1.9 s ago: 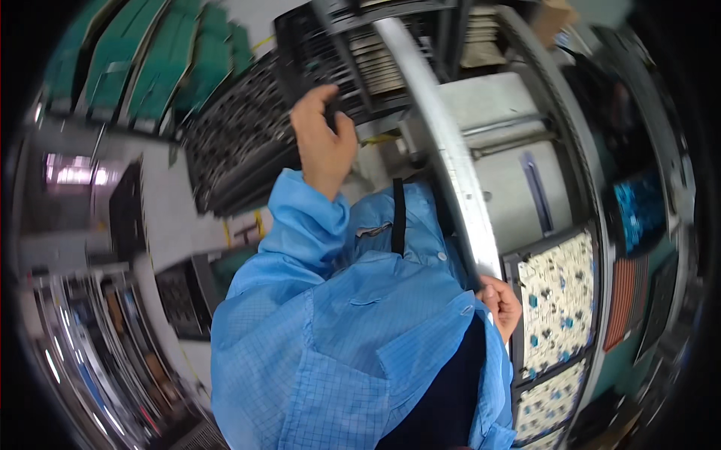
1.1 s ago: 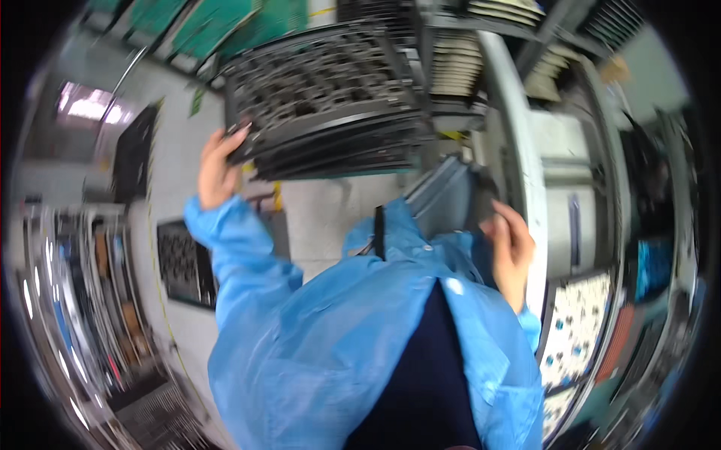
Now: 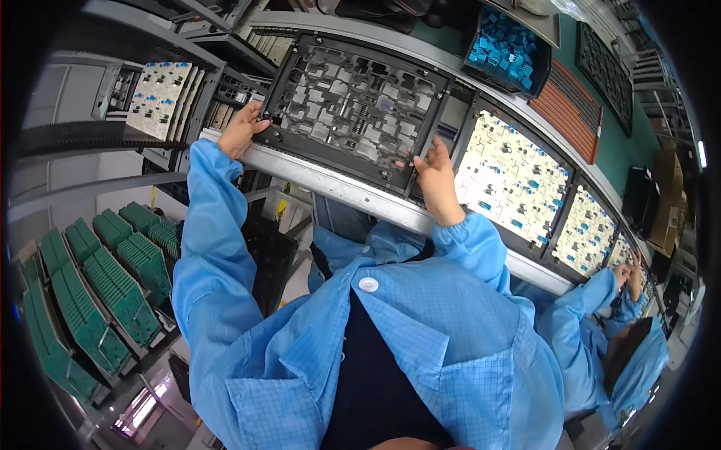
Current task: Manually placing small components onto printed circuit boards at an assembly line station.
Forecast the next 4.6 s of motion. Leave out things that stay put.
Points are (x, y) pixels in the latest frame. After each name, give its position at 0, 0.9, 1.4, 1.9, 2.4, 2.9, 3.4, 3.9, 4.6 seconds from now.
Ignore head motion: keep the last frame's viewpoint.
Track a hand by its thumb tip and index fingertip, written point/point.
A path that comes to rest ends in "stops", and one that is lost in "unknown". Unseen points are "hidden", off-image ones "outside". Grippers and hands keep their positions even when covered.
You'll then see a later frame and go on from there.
black carrier tray: (355, 109) (373, 111) stops
stack of black carrier trays: (298, 407) (298, 407) (298, 407) (298, 407) (298, 407) (300, 407) (298, 415) (290, 421) (199, 349)
left hand: (267, 123)/(271, 107) (339, 257)/(322, 237) (296, 310)/(297, 305) (380, 388)/(380, 383) (325, 399)/(343, 394) (325, 404)/(335, 399) (324, 419)/(323, 409) (323, 432)/(321, 419) (240, 368)/(223, 378)
right hand: (417, 159)/(427, 136) (502, 294)/(500, 273) (434, 316)/(417, 299) (380, 342)/(365, 338) (306, 391)/(318, 378) (304, 387)/(311, 374) (304, 406)/(305, 386) (304, 418)/(304, 394) (205, 297)/(194, 260)

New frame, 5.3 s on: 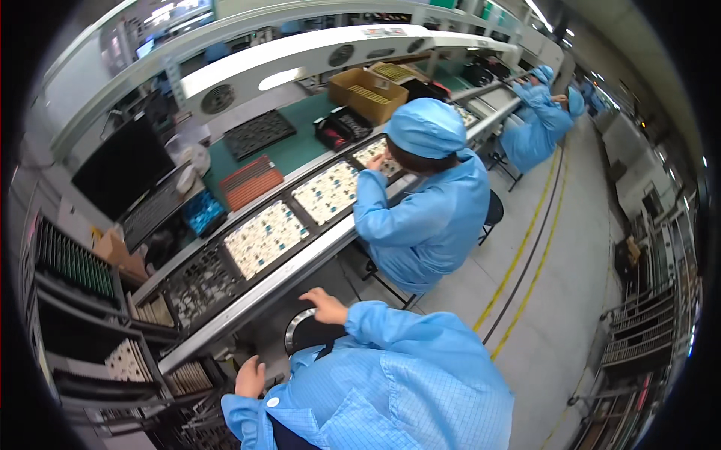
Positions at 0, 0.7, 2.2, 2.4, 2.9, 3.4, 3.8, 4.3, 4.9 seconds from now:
cream circuit board panel: (122, 360) (122, 360) (122, 360) (122, 360) (122, 360) (122, 360) (122, 360) (123, 359) (141, 342)
left hand: (262, 366)/(256, 357) (330, 339)/(325, 339) (247, 328)/(249, 331) (240, 342)/(241, 336) (247, 291)/(245, 292) (231, 262)/(230, 267) (188, 287)/(187, 287) (140, 367)/(135, 369) (181, 339)/(179, 340)
right hand: (317, 310)/(302, 298) (339, 267)/(325, 261) (266, 258)/(258, 245) (263, 259)/(256, 245) (272, 257)/(264, 245) (265, 259)/(257, 246) (268, 248)/(266, 237) (244, 245)/(241, 244) (253, 262)/(246, 262)

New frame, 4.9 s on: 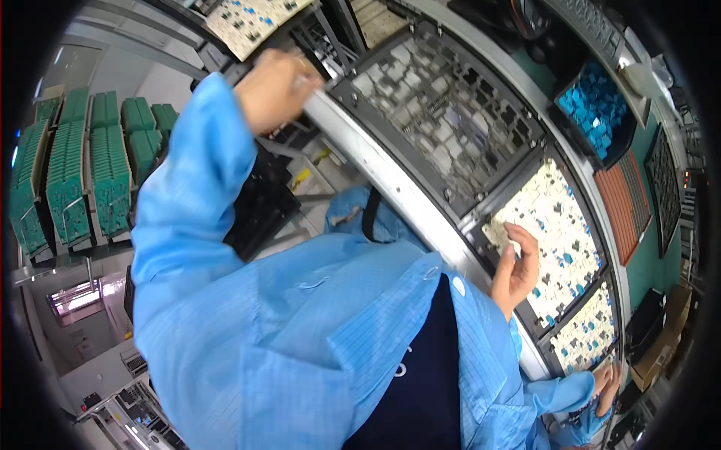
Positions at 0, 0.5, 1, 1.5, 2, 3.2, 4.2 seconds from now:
left hand: (310, 92)/(307, 85) (363, 268)/(370, 260) (356, 274)/(369, 263) (348, 268)/(361, 265) (342, 263)/(353, 250) (359, 267)/(359, 268) (343, 247)/(342, 250)
right hand: (511, 247)/(511, 233) (427, 287)/(419, 276) (392, 274)/(382, 267) (388, 268)/(376, 260) (382, 301)/(357, 297) (372, 278)/(377, 261) (359, 246)/(363, 245)

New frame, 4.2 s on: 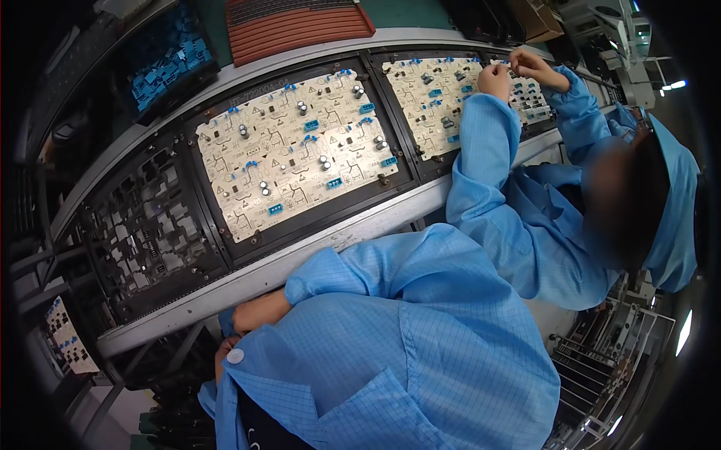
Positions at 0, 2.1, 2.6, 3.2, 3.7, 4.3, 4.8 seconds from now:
cream circuit board panel: (68, 335) (72, 301) (98, 316) (82, 220) (121, 176) (127, 242) (143, 259)
left hand: (257, 348)/(263, 347) (96, 325)/(92, 322) (140, 352)/(122, 341) (158, 303)/(128, 279) (92, 308)/(104, 299) (89, 292)/(96, 280) (91, 288)/(93, 275)
right hand: (249, 344)/(255, 334) (261, 246)/(248, 250) (224, 240)/(211, 229) (161, 160)/(143, 152) (258, 127)/(224, 118) (223, 167)/(193, 172) (209, 174)/(187, 183)

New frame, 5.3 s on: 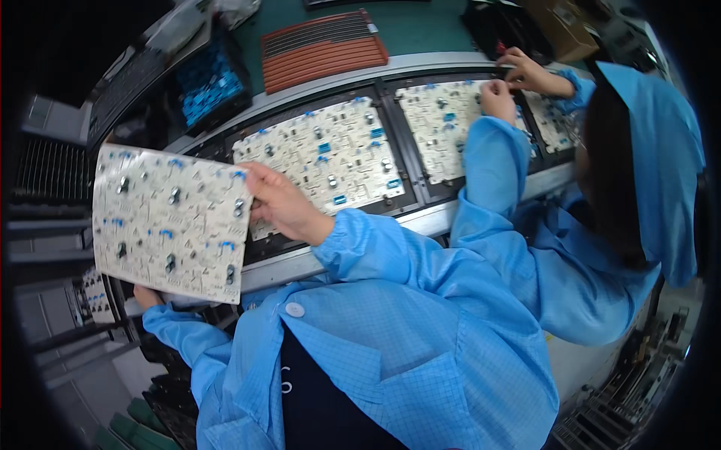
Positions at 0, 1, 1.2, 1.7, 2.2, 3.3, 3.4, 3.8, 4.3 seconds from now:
black carrier tray: hidden (215, 244) (222, 250) (207, 216) stops
cream circuit board panel: (169, 223) (199, 180) (194, 194) (191, 209) (198, 208) (207, 215) stops
left hand: (142, 264)/(143, 258) (157, 272)/(154, 261) (160, 272)/(160, 257) (137, 206)/(135, 187) (144, 207)/(140, 188) (154, 186)/(154, 175) (151, 188)/(152, 176) (156, 191)/(156, 180) (159, 185)/(158, 184)
right hand: (244, 177)/(228, 173) (260, 106)/(252, 97) (234, 111)/(227, 111) (235, 122)/(233, 125) (236, 141)/(232, 131) (247, 144)/(250, 137) (245, 145)/(246, 141) (234, 147)/(221, 140) (231, 141)/(225, 141)

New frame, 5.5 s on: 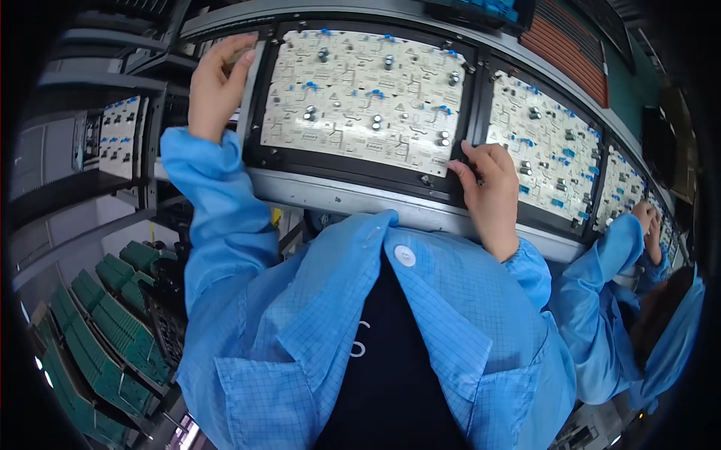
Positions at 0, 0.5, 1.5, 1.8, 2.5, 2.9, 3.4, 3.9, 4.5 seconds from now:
left hand: (248, 54)/(251, 39) (256, 147)/(258, 131) (453, 27)/(452, 7) outside outside outside outside outside (221, 112)/(231, 110)
right hand: (461, 166)/(466, 150) (457, 175)/(458, 157) (493, 183)/(486, 164) (544, 209)/(538, 190) (577, 48)/(581, 47) (588, 44)/(591, 44) (607, 147)/(609, 133) (541, 163)/(535, 154) (568, 159)/(558, 150)

